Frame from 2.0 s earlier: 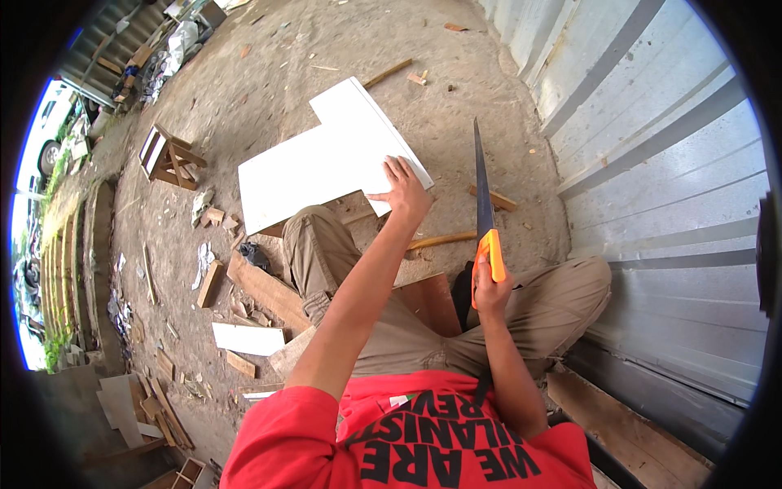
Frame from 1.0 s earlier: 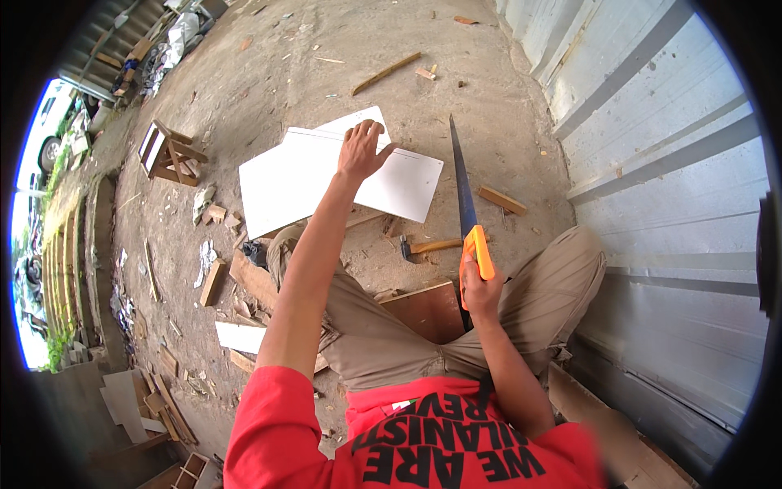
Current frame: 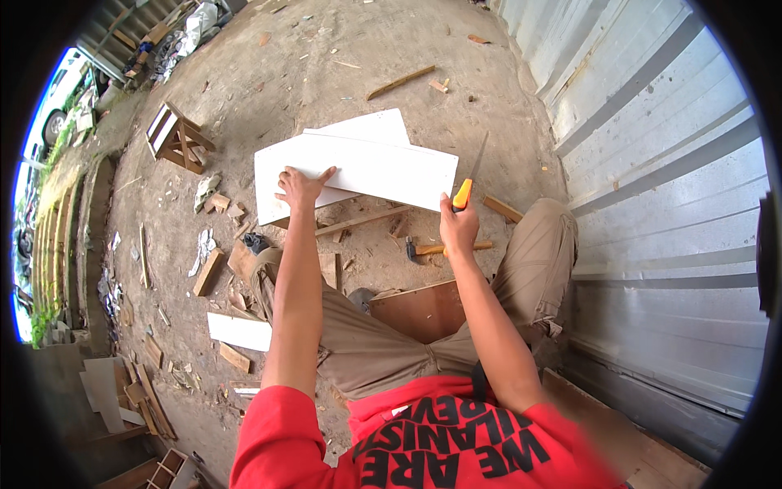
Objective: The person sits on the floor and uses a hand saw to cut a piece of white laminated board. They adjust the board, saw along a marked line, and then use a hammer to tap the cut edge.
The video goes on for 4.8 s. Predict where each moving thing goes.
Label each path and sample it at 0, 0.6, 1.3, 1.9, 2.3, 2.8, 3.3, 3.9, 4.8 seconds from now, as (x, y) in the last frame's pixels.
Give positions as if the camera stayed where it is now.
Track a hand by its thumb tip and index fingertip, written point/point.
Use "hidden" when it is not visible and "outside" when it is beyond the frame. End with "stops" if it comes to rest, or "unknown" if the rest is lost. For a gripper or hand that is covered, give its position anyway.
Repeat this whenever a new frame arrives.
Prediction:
hand saw with orange handle: (468, 183) (471, 162) (495, 156) (480, 141) (455, 152) (472, 149) (446, 175) (451, 197) (439, 194)
narrow white laminated board: (373, 169) (372, 191) (378, 183) (359, 186) (359, 189) (368, 192) (362, 196) (367, 205) (366, 203)
left hand: (336, 173)/(286, 170) (318, 222)/(296, 224) (316, 214)/(301, 215) (270, 209)/(273, 204) (289, 209)/(291, 220) (348, 189)/(322, 176) (408, 159)/(396, 152) (410, 179)/(398, 168) (407, 163)/(397, 162)
right hand: (442, 196)/(452, 204) (447, 184)/(459, 190) (474, 164)/(481, 174) (452, 159)/(464, 171) (431, 171)/(443, 172) (443, 169)/(456, 167) (448, 220)/(454, 231) (460, 258)/(461, 266) (446, 244)/(451, 252)

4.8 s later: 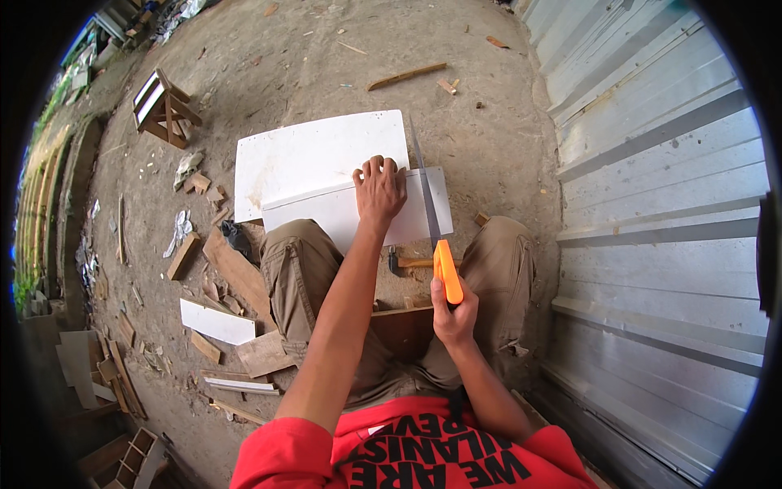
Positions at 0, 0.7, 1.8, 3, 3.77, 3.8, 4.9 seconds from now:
hand saw with orange handle: (434, 222) (435, 217) (442, 230) (439, 223) (438, 229) (438, 230) (435, 241)
right hand: (434, 280)/(437, 286) (440, 278)/(445, 285) (451, 298)/(454, 306) (446, 282)/(448, 293) (443, 290)/(447, 300) (442, 291)/(446, 301) (440, 304)/(444, 311)

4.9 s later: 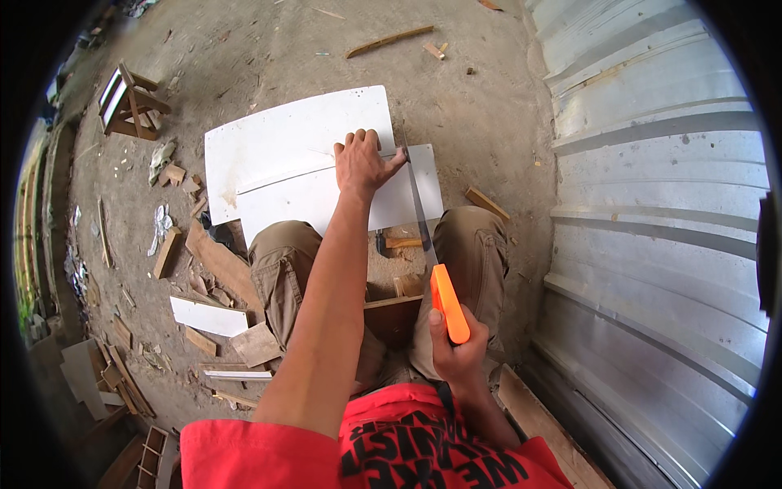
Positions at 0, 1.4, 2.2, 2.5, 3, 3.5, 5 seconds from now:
hand saw with orange handle: (426, 242) (435, 229) (426, 196) (426, 207) (430, 225) (427, 194) (424, 176)
left hand: (401, 153)/(375, 150) (385, 139)/(377, 148) (384, 140)/(376, 148) (382, 136)/(375, 145) (378, 134)/(371, 143) (383, 140)/(374, 147) (385, 141)/(377, 147)
right hand: (433, 313)/(437, 316) (438, 299)/(439, 302) (433, 254)/(430, 261) (436, 269)/(436, 283) (438, 280)/(439, 290) (431, 254)/(431, 257) (431, 222)/(430, 241)

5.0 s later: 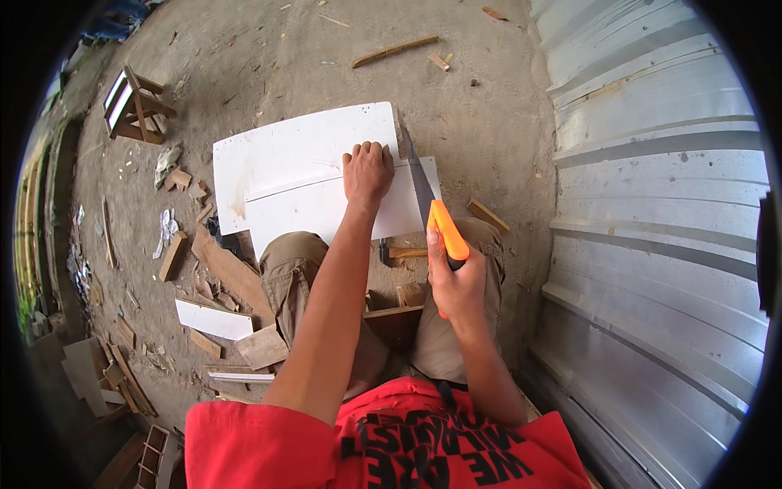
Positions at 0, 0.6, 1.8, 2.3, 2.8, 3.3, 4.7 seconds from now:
hand saw with orange handle: (425, 196) (436, 232) (415, 264) (423, 239) (433, 250) (435, 242) (434, 256)
narrow white laminated board: (337, 205) (335, 209) (346, 205) (312, 193) (321, 202) (317, 183) (318, 190)
left hand: (387, 154)/(380, 161) (406, 178)/(384, 172) (367, 163)/(358, 170) (384, 140)/(368, 146) (393, 200)/(375, 183) (394, 170)/(370, 149) (402, 182)/(372, 165)
right hand: (431, 240)/(430, 257) (443, 282)/(436, 287) (423, 337)/(429, 335) (423, 315)/(426, 311) (442, 309)/(436, 317) (430, 321)/(433, 321) (434, 331)/(436, 330)

